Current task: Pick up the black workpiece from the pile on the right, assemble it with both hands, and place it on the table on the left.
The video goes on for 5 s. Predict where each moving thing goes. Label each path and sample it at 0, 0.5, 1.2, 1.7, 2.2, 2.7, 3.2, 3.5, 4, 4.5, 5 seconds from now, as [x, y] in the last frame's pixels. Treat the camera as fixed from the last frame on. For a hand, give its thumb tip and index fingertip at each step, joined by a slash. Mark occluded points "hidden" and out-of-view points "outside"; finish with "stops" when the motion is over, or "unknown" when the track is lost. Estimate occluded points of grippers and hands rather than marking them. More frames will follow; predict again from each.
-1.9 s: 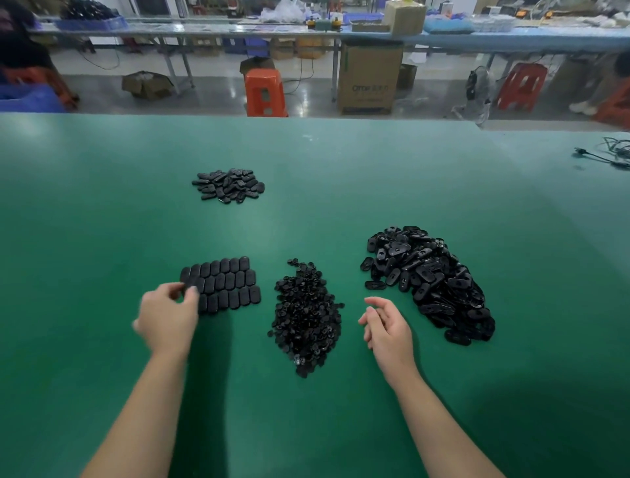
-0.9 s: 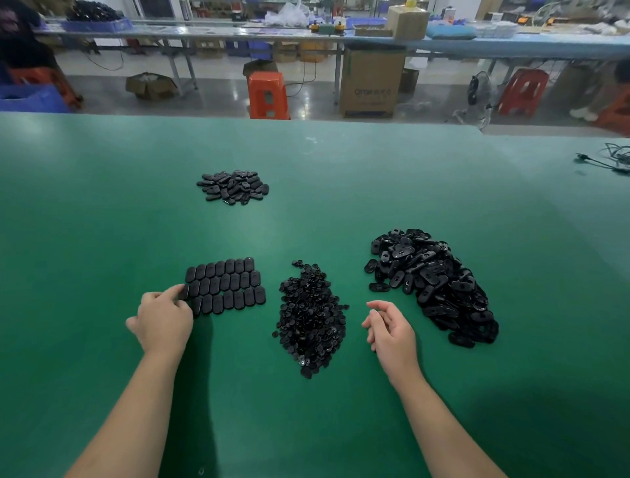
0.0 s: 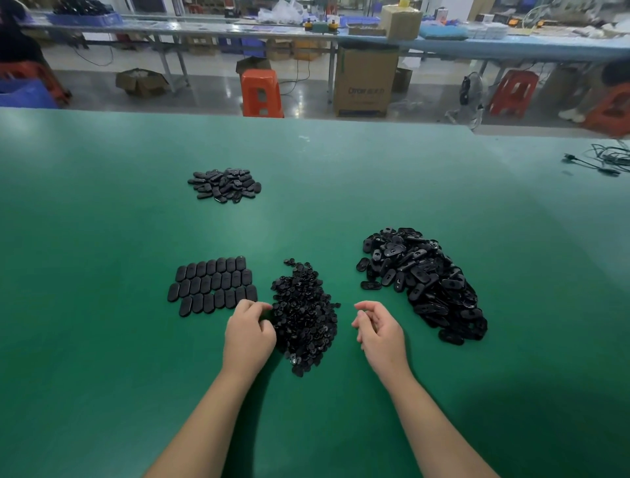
black oval plastic workpiece: [370, 285] [370, 285] [370, 285] [370, 285] [370, 285] [370, 285] [370, 285] [370, 285] [366, 284] [365, 291] [361, 295]
left hand: [259, 324]/[271, 309] [272, 323]/[271, 308] [304, 303]/[278, 277] [323, 280]/[299, 265] [272, 303]/[274, 293] [264, 325]/[276, 317] [278, 325]/[281, 324] [277, 300]/[279, 303] [282, 303]/[284, 296] [285, 305]/[288, 299] [281, 303]/[283, 291]
right hand: [361, 314]/[354, 310] [361, 316]/[352, 311] [360, 316]/[351, 312] [359, 316]/[350, 312] [360, 316]/[350, 312] [361, 317]/[351, 313] [361, 317]/[351, 313] [360, 316]/[351, 313] [370, 288]/[370, 276] [364, 293]/[368, 281] [361, 297]/[363, 296]

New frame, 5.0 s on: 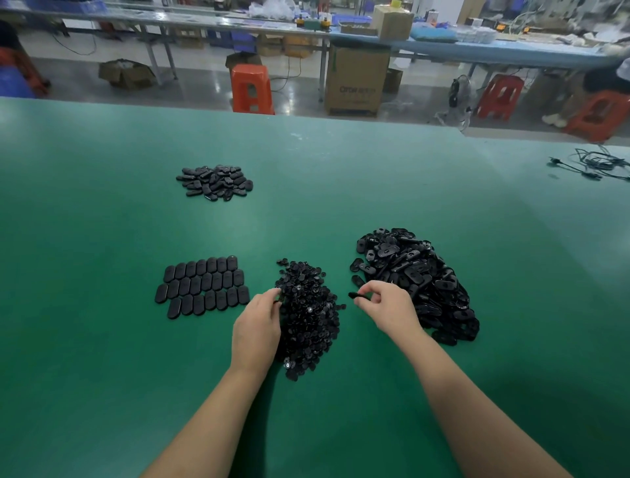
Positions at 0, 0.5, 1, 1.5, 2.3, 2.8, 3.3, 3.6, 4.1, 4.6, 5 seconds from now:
black oval plastic workpiece: [356, 296] [355, 308] [354, 303] [346, 306] [355, 304] [364, 305] [356, 305] [358, 303] [357, 306] stops
small black plastic insert: hidden hidden [277, 302] [321, 290] [347, 303] [353, 306] hidden hidden hidden hidden hidden
left hand: [275, 304]/[276, 292] [276, 304]/[280, 300] [276, 303]/[279, 301] [319, 293]/[320, 290] [344, 306]/[345, 305] [351, 312]/[349, 310] [345, 306]/[346, 307] [348, 303]/[350, 306] [357, 310]/[349, 311] [352, 308]/[347, 309] [350, 309]/[349, 310]
right hand: [356, 298]/[358, 297] [357, 308]/[357, 294] [359, 310]/[355, 304] [356, 311]/[348, 301] [352, 313]/[351, 302] [359, 308]/[357, 312] [362, 310]/[356, 302] [360, 310]/[356, 304] [359, 307]/[358, 307] stops

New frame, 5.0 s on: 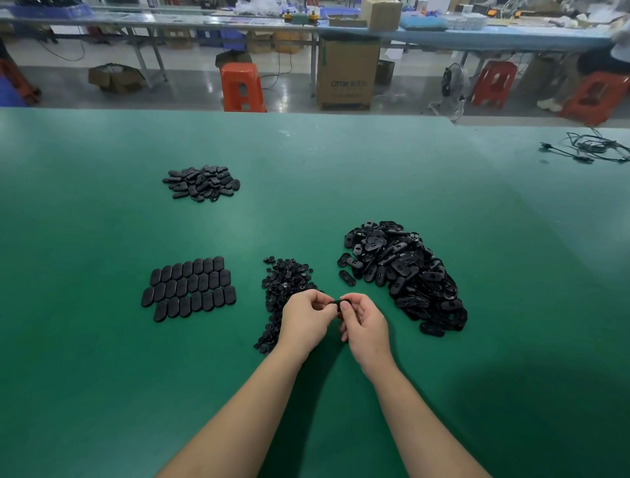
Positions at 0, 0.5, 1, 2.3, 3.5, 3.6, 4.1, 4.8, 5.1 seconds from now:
black oval plastic workpiece: [338, 304] [339, 303] [341, 303] [212, 265] stops
black oval plastic workpiece: [348, 278] [348, 278] [348, 278] [348, 278] [345, 276] [345, 276] [342, 286] [346, 290] [348, 293]
left hand: [335, 304]/[334, 305] [334, 305]/[332, 307] [332, 304]/[335, 304] [212, 267]/[206, 267] [259, 299]/[259, 292] [260, 299]/[259, 293] [259, 299]/[259, 301] stops
right hand: [344, 305]/[340, 304] [342, 306]/[341, 304] [343, 303]/[343, 303] [338, 305]/[334, 307] [353, 282]/[348, 267] [352, 279]/[347, 267] [346, 288]/[347, 289] [347, 289]/[342, 283] [348, 292]/[341, 284]

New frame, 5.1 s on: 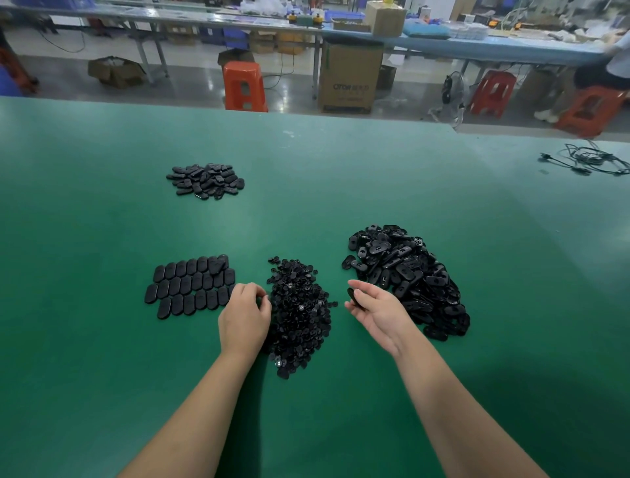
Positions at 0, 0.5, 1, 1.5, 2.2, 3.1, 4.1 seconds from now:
black oval plastic workpiece: [353, 296] [357, 294] [353, 297] [349, 301] [343, 300] [341, 304] [347, 305]
small black plastic insert: hidden hidden hidden [268, 295] [258, 291] [334, 301] hidden
left hand: [262, 296]/[262, 299] [262, 296]/[263, 298] [267, 300]/[268, 298] [264, 300]/[268, 295] [259, 296]/[260, 291] [332, 303]/[335, 303] [334, 309]/[342, 300]
right hand: [353, 294]/[347, 286] [359, 291]/[349, 285] [352, 305]/[352, 284] [347, 307]/[344, 295] [345, 309]/[340, 294] [343, 310]/[334, 303] [348, 308]/[341, 302]

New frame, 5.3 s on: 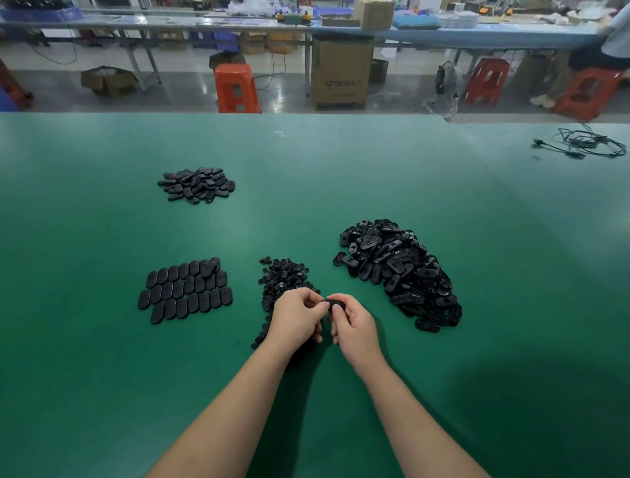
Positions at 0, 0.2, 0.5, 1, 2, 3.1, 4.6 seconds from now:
black oval plastic workpiece: [335, 304] [335, 304] [336, 304] [338, 302] [187, 281] [195, 270] [195, 270]
left hand: [324, 305]/[323, 309] [326, 305]/[324, 308] [326, 306]/[325, 310] [325, 303]/[329, 309] [197, 280]/[186, 282] [255, 297]/[257, 288] [258, 294]/[258, 297]
right hand: [335, 307]/[325, 302] [336, 307]/[326, 303] [337, 308]/[327, 304] [337, 304]/[330, 302] [333, 302]/[325, 301] [325, 306]/[318, 307] [355, 262]/[358, 261]

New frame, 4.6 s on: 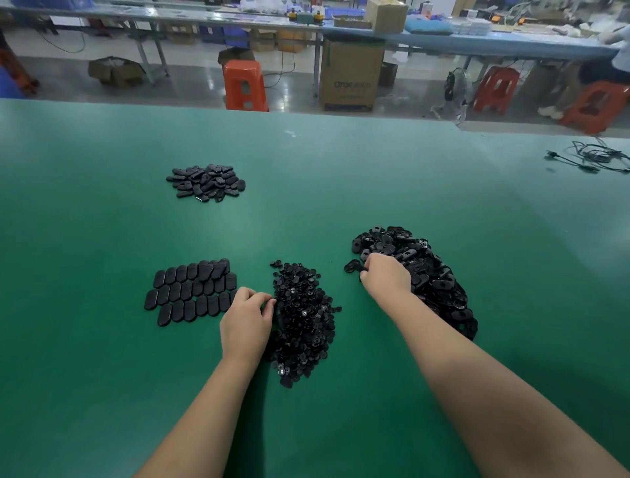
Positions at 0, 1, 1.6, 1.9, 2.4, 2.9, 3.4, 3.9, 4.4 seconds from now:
black oval plastic workpiece: [364, 266] [344, 300] [342, 307] [347, 310] [345, 310] [346, 308] stops
small black plastic insert: hidden hidden [274, 295] [273, 297] [318, 299] [340, 304] hidden hidden hidden
left hand: [269, 300]/[269, 302] [266, 302]/[269, 289] [268, 300]/[276, 292] [266, 296]/[272, 295] [316, 301]/[316, 302] [338, 309]/[338, 310] [340, 308]/[341, 310] [346, 305]/[338, 300] [348, 305]/[342, 305]
right hand: [368, 270]/[371, 269] [344, 309]/[347, 292] [342, 315]/[342, 290] [342, 314]/[349, 309] [354, 308]/[349, 309] [351, 307]/[346, 302] [353, 310]/[345, 307] [358, 309]/[350, 307] [351, 309]/[346, 306]

